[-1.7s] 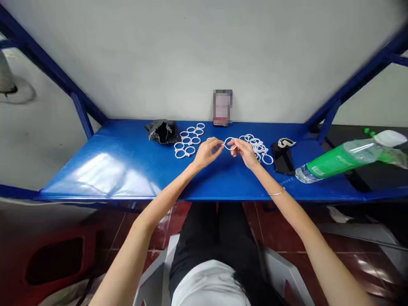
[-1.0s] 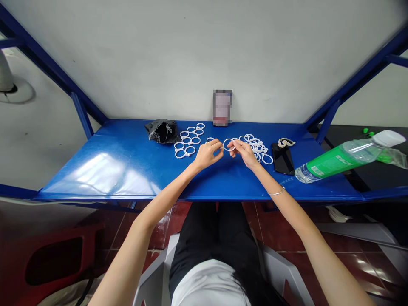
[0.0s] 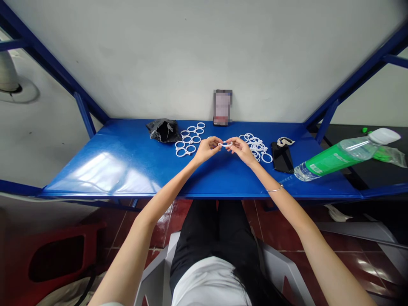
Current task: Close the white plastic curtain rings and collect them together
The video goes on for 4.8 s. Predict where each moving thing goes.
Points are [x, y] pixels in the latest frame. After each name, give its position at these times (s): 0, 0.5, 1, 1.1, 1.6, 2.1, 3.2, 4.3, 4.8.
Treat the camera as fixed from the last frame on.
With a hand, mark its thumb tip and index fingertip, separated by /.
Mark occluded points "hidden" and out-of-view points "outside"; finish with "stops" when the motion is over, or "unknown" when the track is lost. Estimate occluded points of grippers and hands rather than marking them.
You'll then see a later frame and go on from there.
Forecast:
white plastic curtain ring: [226, 144] [226, 146] [225, 147] [226, 147] [223, 153] [212, 146] hidden hidden [210, 134]
white plastic curtain ring: [211, 140] [211, 140] [211, 140] [211, 140] [211, 140] [210, 139] [208, 129] stops
white plastic curtain ring: hidden hidden [235, 141] [235, 141] [235, 141] [235, 141] [235, 141] [222, 138] [221, 140]
left hand: [225, 145]/[223, 144] [222, 147]/[222, 145] [222, 149]/[221, 149] [223, 150]/[221, 150] [227, 155]/[225, 151] [213, 147]/[215, 147] [218, 139]/[215, 130] [221, 137]/[222, 142] [220, 135]/[222, 143]
right hand: [228, 145]/[227, 143] [232, 149]/[228, 151] [230, 150]/[226, 152] [230, 150]/[226, 151] [228, 152]/[222, 151] [231, 171]/[226, 164] [233, 160]/[229, 158] [222, 135]/[222, 136] [223, 135]/[223, 138]

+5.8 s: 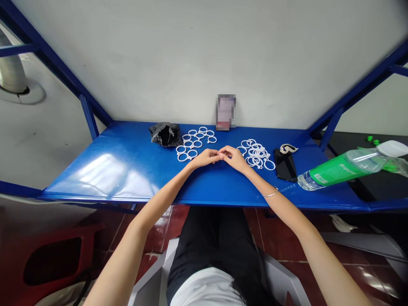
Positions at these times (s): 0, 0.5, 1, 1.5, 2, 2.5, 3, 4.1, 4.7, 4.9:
left hand: [225, 156]/[221, 161] [226, 157]/[223, 156] [226, 160]/[223, 154] [226, 160]/[224, 153] [225, 162]/[224, 153] [223, 160]/[222, 151] stops

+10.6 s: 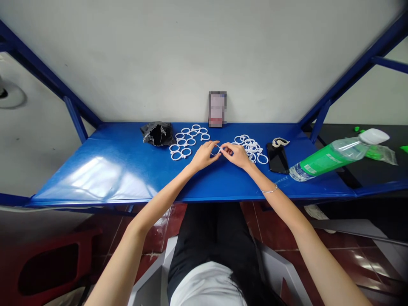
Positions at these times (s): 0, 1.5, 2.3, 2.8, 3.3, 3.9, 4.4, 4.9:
left hand: [219, 154]/[220, 142] [216, 143]/[215, 156] [222, 150]/[218, 145] [222, 152]/[218, 145] [223, 152]/[217, 142] [223, 153]/[219, 145] stops

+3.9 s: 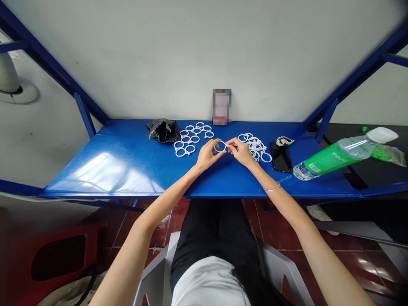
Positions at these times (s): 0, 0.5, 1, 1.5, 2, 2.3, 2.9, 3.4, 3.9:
left hand: [227, 150]/[223, 143] [227, 151]/[223, 143] [227, 151]/[223, 144] [226, 149]/[222, 142] [228, 149]/[224, 145] [227, 147]/[224, 147] [223, 141]/[224, 152] [229, 153]/[225, 143] [227, 151]/[225, 142]

